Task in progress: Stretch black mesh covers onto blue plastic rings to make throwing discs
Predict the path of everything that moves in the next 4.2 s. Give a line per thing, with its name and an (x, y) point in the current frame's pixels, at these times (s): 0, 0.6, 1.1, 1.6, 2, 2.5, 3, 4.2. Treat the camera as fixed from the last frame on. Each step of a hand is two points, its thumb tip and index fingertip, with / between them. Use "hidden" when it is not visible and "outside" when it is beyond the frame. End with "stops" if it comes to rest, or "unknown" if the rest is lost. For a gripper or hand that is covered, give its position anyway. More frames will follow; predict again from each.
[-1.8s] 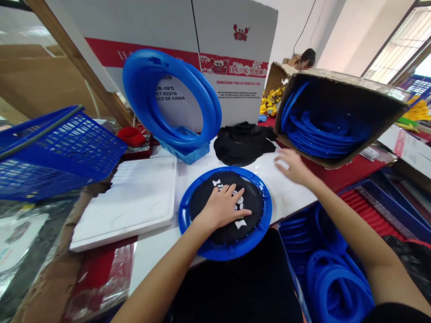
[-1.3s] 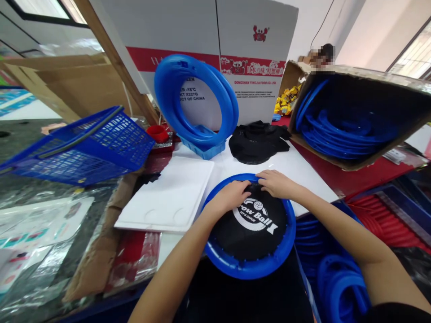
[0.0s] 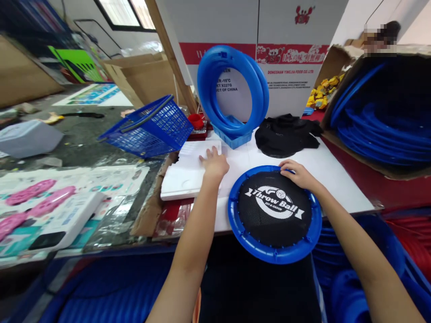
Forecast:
blue ring with black Throw Ball mesh: (275, 213) (276, 216) (275, 216) (272, 217) (272, 218) (271, 217) (271, 222) (269, 221)
left hand: (225, 164)/(225, 157) (271, 177)/(271, 175) (262, 171)/(263, 174) (259, 172)/(260, 174) (260, 174)/(261, 175) (260, 172)/(261, 174) (256, 179)/(256, 178) (263, 174)/(266, 176)
right hand: (282, 171)/(281, 173) (280, 169)/(279, 173) (277, 170)/(277, 172) (278, 172)/(279, 175) (277, 173)/(276, 176) (276, 174)/(277, 176) (273, 175)/(276, 178) (271, 173)/(272, 175)

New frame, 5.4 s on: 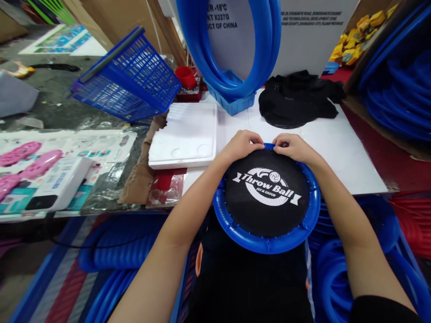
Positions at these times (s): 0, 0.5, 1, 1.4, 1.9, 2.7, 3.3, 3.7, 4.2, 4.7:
blue ring with black Throw Ball mesh: (267, 197) (265, 198) (258, 179) (259, 178) (262, 177) (271, 175) (275, 175) (283, 178) (280, 187) (280, 194)
plain blue plastic ring: hidden hidden hidden outside outside (274, 172) (274, 174) (282, 165) (279, 179) (277, 192)
left hand: (263, 146)/(264, 147) (269, 153)/(270, 153) (254, 136)/(256, 135) (273, 200)/(286, 161) (275, 199)/(287, 162) (283, 259)/(286, 250) (285, 228)/(295, 214) (286, 210)/(281, 187) (261, 217)/(270, 194) (262, 223)/(266, 188)
right hand: (276, 149)/(279, 152) (275, 147)/(275, 148) (315, 118)/(309, 115) outside outside (324, 182)/(317, 180) (303, 227)/(289, 204) (332, 201)/(317, 174) (346, 230)/(340, 210) (341, 265)/(324, 230)

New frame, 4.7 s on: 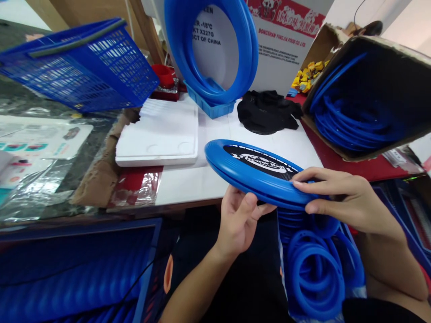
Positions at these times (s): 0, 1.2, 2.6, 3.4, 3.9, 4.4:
blue ring with black Throw Ball mesh: (263, 176) (271, 170) (249, 188) (244, 192) (243, 207) (253, 212)
plain blue plastic ring: (263, 170) (271, 168) (250, 188) (244, 192) (244, 207) (252, 215)
left hand: (253, 191)/(253, 171) (255, 180)/(262, 175) (242, 214)/(233, 202) (233, 218)/(223, 202) (220, 225)/(216, 215) unknown
right hand: (304, 212)/(293, 186) (294, 208)/(282, 195) (289, 198)/(286, 195) (282, 198)/(283, 192) (286, 200)/(283, 193) (297, 212)/(297, 190)

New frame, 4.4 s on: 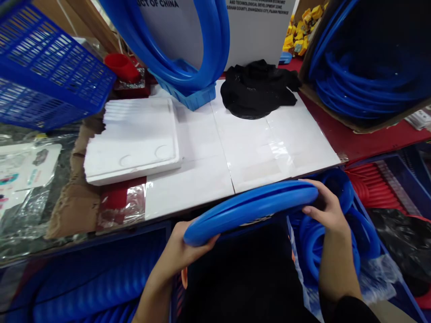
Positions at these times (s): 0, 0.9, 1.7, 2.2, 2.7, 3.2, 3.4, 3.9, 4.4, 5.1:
blue ring with black Throw Ball mesh: (251, 213) (241, 241) (243, 239) (242, 242) (240, 245) (250, 238) (251, 242) (249, 253) (241, 239) (258, 244)
plain blue plastic ring: (251, 216) (241, 245) (243, 244) (242, 246) (240, 250) (250, 244) (251, 247) (250, 259) (242, 246) (258, 250)
right hand: (300, 207)/(299, 182) (260, 261)/(259, 239) (276, 245)/(275, 234) (280, 241)/(276, 233) (279, 245)/(281, 238) (275, 242)/(274, 233) (275, 252)/(276, 240) (271, 275)/(272, 260) (294, 243)/(282, 229) (295, 258)/(286, 239)

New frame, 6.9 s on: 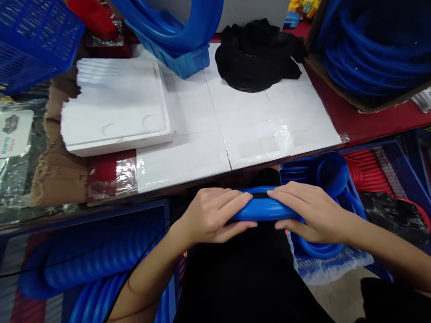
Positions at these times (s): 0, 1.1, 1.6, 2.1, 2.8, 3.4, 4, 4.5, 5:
blue ring with black Throw Ball mesh: (259, 205) (257, 213) (266, 242) (265, 259) (230, 269) (231, 281) (228, 218) (248, 228) (250, 216)
plain blue plastic ring: (259, 209) (257, 216) (267, 246) (266, 262) (231, 274) (232, 285) (228, 221) (248, 232) (250, 219)
left hand: (256, 226)/(254, 200) (231, 230)/(235, 199) (241, 264)/(252, 234) (255, 278)/(258, 248) (199, 309)/(187, 266) (203, 296)/(190, 270) (160, 255)/(167, 217) (237, 260)/(238, 216) (246, 232)/(246, 203)
right hand: (276, 226)/(266, 196) (281, 226)/(276, 197) (294, 260)/(285, 231) (285, 279)/(278, 247) (280, 263)/(268, 246) (262, 289)/(254, 255) (270, 223)/(261, 197) (274, 236)/(266, 210) (262, 233)/(254, 199)

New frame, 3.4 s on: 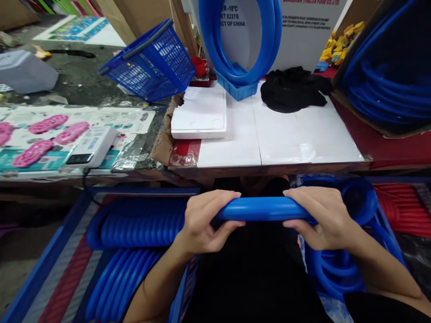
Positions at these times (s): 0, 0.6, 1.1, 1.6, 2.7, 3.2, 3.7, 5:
blue ring with black Throw Ball mesh: (264, 210) (260, 185) (276, 190) (276, 189) (276, 185) (279, 181) (270, 178) (267, 178)
plain blue plastic ring: (264, 213) (260, 187) (275, 192) (275, 191) (276, 187) (279, 183) (270, 180) (267, 181)
left hand: (243, 220)/(240, 196) (213, 198)/(217, 181) (266, 208)/(271, 178) (271, 201)/(274, 181) (248, 193)/(257, 175) (270, 189)/(275, 171) (235, 186)/(239, 167) unknown
right hand: (284, 221)/(282, 194) (292, 192)/(287, 172) (294, 203)/(290, 181) (284, 203)/(280, 178) (297, 197)/(296, 177) (286, 190)/(289, 172) (300, 188)/(299, 171) (304, 186)/(306, 168)

